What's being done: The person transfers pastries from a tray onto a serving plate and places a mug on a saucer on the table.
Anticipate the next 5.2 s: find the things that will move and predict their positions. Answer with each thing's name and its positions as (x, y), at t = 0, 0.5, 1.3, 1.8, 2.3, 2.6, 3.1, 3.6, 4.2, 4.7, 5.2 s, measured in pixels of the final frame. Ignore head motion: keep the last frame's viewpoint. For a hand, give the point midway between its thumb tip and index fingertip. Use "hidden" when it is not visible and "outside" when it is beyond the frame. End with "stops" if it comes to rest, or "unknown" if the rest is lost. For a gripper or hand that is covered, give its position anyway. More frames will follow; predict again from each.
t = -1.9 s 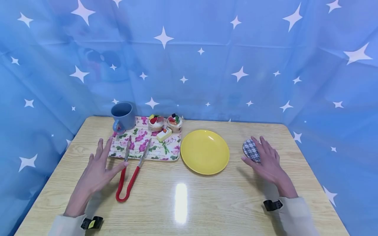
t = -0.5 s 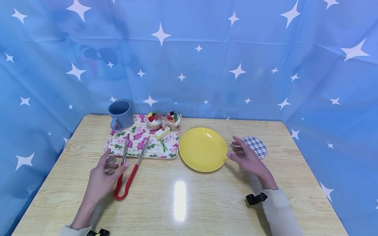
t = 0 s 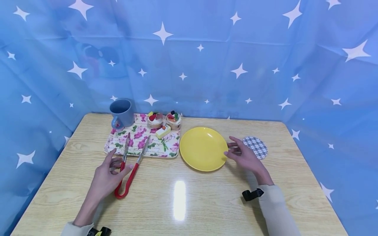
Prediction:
red-handled metal tongs: (130, 163) (130, 163) (130, 164) (131, 160) (136, 157) (138, 155) (143, 152) (147, 151) (148, 148) stops
left hand: (127, 157) (133, 162) (135, 163) (135, 160) (140, 156) (143, 154) (149, 153) (152, 151) stops

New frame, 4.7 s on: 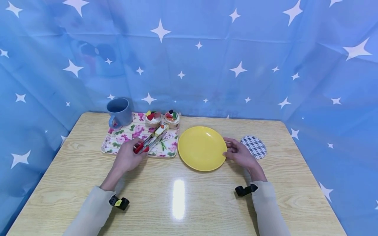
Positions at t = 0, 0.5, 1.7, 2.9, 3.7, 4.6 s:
red-handled metal tongs: (146, 146) (146, 145) (146, 147) (158, 148) (167, 148) (176, 146)
yellow rectangular cake slice: (161, 130) (161, 129) (163, 127) (176, 129) (185, 132) (193, 132)
left hand: (150, 147) (150, 148) (150, 150) (164, 150) (172, 150) (181, 150)

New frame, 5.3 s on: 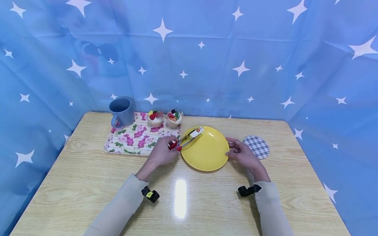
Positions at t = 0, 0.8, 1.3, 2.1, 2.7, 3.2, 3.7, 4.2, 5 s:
red-handled metal tongs: (180, 144) (180, 147) (178, 146) (172, 144) (163, 140) (156, 136) (150, 133) (145, 132) (144, 133)
left hand: (183, 148) (184, 149) (182, 149) (176, 145) (168, 140) (161, 136) (155, 134) (149, 133) (149, 134)

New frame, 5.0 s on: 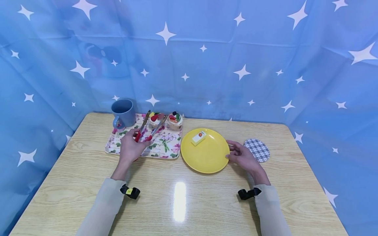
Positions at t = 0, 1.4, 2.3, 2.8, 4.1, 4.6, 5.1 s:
red-handled metal tongs: (145, 134) (146, 136) (145, 137) (144, 137) (150, 138) (154, 139) (160, 141)
cream cupcake with strawberry and yellow topping: (156, 120) (156, 120) (155, 120) (155, 119) (162, 119) (167, 120) (173, 122)
left hand: (150, 136) (150, 138) (149, 138) (148, 139) (155, 139) (159, 141) (166, 143)

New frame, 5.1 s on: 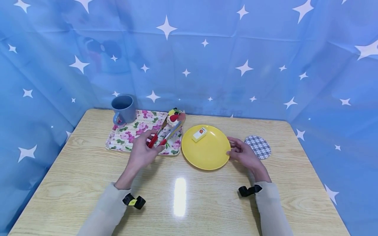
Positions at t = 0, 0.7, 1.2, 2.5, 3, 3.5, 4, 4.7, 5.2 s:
red-handled metal tongs: (161, 138) (169, 139) (176, 141) (192, 148) (196, 150) (198, 152) (199, 154) (197, 155) (195, 154)
cream cupcake with strawberry and yellow topping: (174, 119) (184, 121) (191, 123) (208, 132) (213, 136) (215, 140) stops
left hand: (166, 139) (174, 141) (182, 143) (197, 150) (201, 153) (204, 155) (204, 157) (202, 158) (200, 157)

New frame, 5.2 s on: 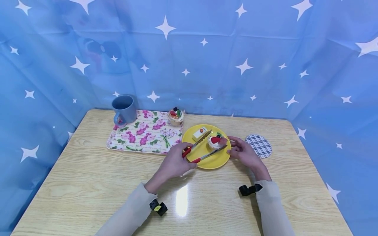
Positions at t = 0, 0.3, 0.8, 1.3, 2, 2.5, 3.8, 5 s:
red-handled metal tongs: (196, 153) (194, 151) (190, 144) (185, 137) (175, 133) (169, 130) (165, 130) (165, 131)
left hand: (200, 156) (198, 152) (195, 146) (189, 138) (179, 133) (174, 131) (168, 130) (169, 132)

